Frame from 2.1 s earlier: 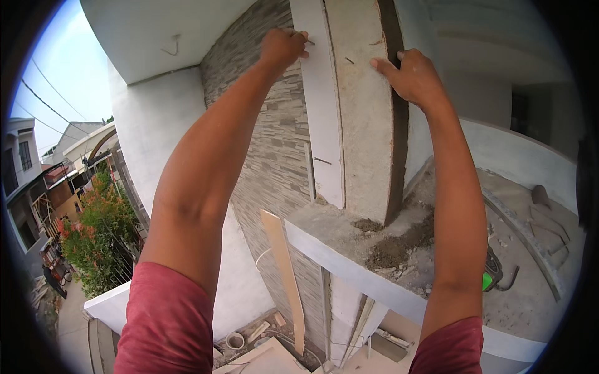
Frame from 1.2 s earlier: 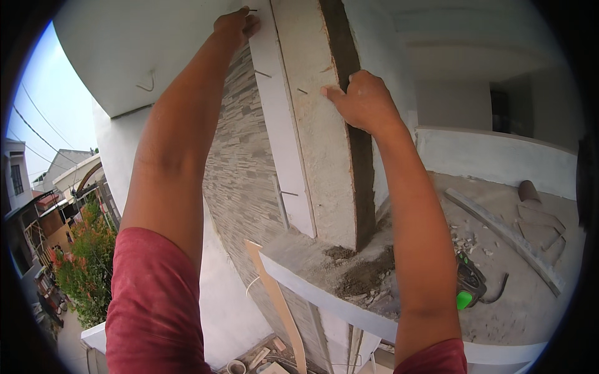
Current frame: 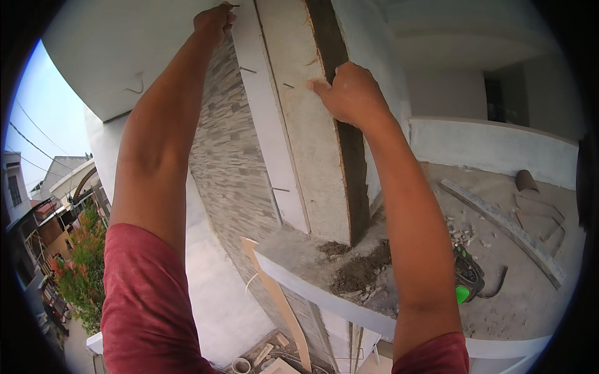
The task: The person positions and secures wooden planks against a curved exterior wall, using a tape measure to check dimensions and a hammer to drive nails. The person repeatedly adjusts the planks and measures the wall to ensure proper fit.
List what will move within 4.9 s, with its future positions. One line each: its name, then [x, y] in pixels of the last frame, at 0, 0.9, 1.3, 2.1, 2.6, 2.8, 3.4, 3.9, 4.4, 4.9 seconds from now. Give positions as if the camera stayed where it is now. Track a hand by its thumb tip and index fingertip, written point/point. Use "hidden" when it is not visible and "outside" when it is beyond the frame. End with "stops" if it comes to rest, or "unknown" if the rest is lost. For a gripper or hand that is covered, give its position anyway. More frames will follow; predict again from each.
left hand: [225, 6]/[227, 10] [253, 57]/[252, 76] [252, 58]/[251, 74] [247, 59]/[246, 76] [245, 58]/[245, 78] [242, 61]/[240, 81] [284, 183]/[278, 191] [281, 186]/[266, 196] [295, 129]/[250, 113] [283, 129]/[241, 116]
right hand: [313, 88]/[334, 101] [314, 83]/[339, 97] [315, 82]/[342, 97] [314, 83]/[340, 97] [315, 82]/[340, 93] [313, 83]/[340, 94] [308, 83]/[341, 87] [319, 82]/[351, 84] [315, 76]/[341, 89] [312, 84]/[344, 82]

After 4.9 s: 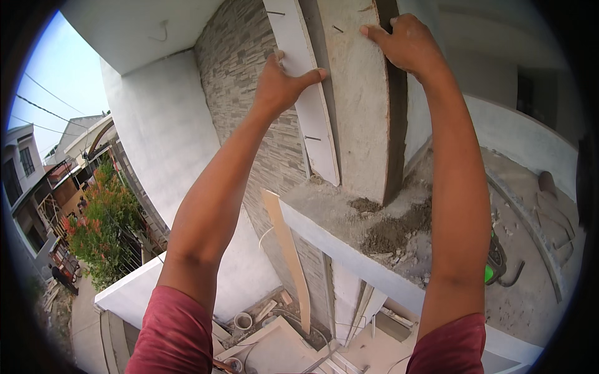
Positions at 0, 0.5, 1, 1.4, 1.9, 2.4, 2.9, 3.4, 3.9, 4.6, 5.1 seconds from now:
white board with nails: [300, 67] [288, 66] [272, 70] [247, 81] [192, 112] [279, 68] hidden [568, 197] stops
left hand: [324, 76]/[277, 60] [320, 78]/[270, 60] [300, 82]/[254, 66] [281, 89]/[235, 82] [209, 124]/[186, 104] [258, 176]/[233, 77] unknown
right hand: [360, 33]/[391, 38] [361, 32]/[391, 42] [364, 29]/[394, 37] [364, 28]/[394, 33] [358, 31]/[388, 47] [349, 32]/[371, 34] [354, 23]/outside [397, 6]/[408, 31] [398, 8]/[407, 33] [399, 6]/[410, 33] [407, 7]/[417, 34]

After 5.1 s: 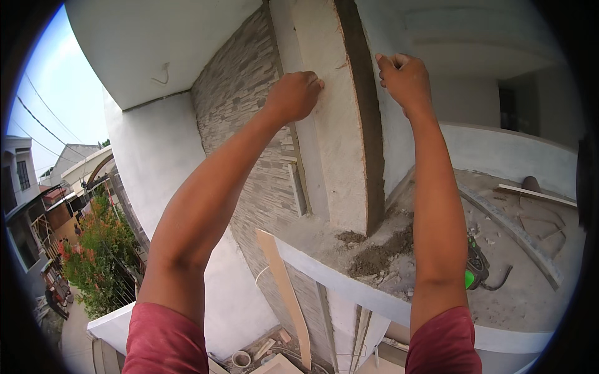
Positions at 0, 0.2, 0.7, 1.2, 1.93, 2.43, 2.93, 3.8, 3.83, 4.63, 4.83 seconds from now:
left hand: [320, 83]/[311, 89] [322, 79]/[310, 89] [290, 6]/outside outside/[283, 4] [333, 195]/[316, 197] [333, 193]/[325, 191] [332, 194]/[325, 193] [321, 81]/[310, 89] [321, 81]/[310, 90] [284, 10]/[281, 5] [278, 11]/[280, 5]
right hand: [378, 57]/[388, 80] [378, 55]/[385, 74] [378, 45]/[387, 72] [376, 48]/[391, 74] [382, 43]/[383, 57] [367, 44]/[373, 63] [376, 47]/[379, 64] [378, 49]/[393, 75] [377, 50]/[393, 76] [370, 40]/[381, 69] [369, 46]/[377, 72]

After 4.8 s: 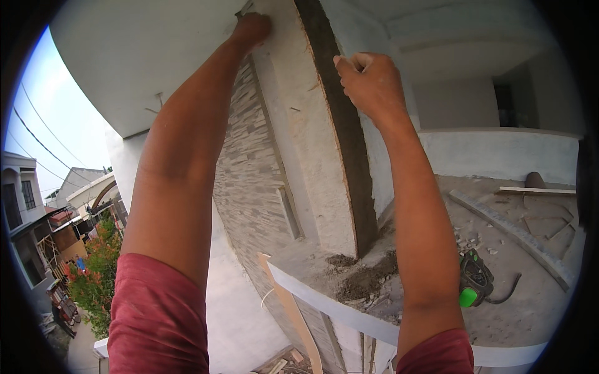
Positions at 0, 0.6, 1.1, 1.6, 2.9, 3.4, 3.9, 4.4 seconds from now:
left hand: [257, 36]/[258, 29] [251, 35]/[253, 25] [257, 28]/[258, 24] [260, 26]/[259, 25] [260, 19]/[258, 29] [259, 24]/[259, 31] [260, 23]/[257, 21] [251, 31]/[251, 21]

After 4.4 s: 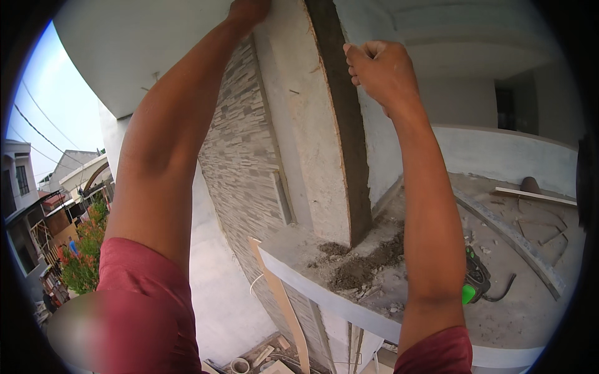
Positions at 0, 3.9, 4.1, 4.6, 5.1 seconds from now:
cement-stained plywood plank: [311, 114] [174, 370] [169, 372] [168, 369] [167, 351]
green and black tape measure: [475, 278] hidden hidden [453, 280] [489, 257]
left hand: [254, 12]/[254, 3] outside/[184, 365] outside/[177, 368] [156, 372]/[179, 363] [172, 363]/[185, 354]
right hand: [347, 51]/[360, 73] [242, 235]/[261, 237] [241, 237]/[265, 231] [445, 260]/[460, 252] [470, 243]/[486, 221]

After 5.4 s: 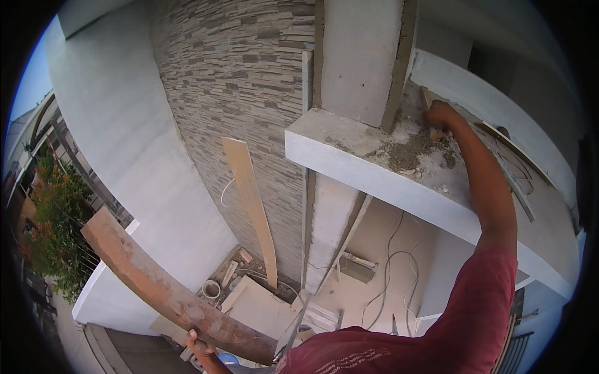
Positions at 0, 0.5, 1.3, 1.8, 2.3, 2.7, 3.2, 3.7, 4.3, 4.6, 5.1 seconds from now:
cement-stained plywood plank: [168, 301] [187, 294] [168, 314] [181, 322] [185, 332] [193, 332] [185, 326] [134, 295] [171, 334] [176, 334] [179, 331]
wooden stick: [431, 112] [405, 125] [314, 168] [233, 319] [218, 320] [233, 311] [222, 312] [206, 272] [227, 292] [209, 287] [183, 259]
left hand: [193, 333]/[196, 305] [201, 326]/[205, 313] [162, 329]/[176, 317] [162, 332]/[178, 323] [164, 340]/[175, 327] [172, 337]/[185, 326] [175, 340]/[187, 328] [165, 321]/[169, 313] [127, 330]/[130, 316] [127, 329]/[135, 312] [128, 324]/[136, 308]

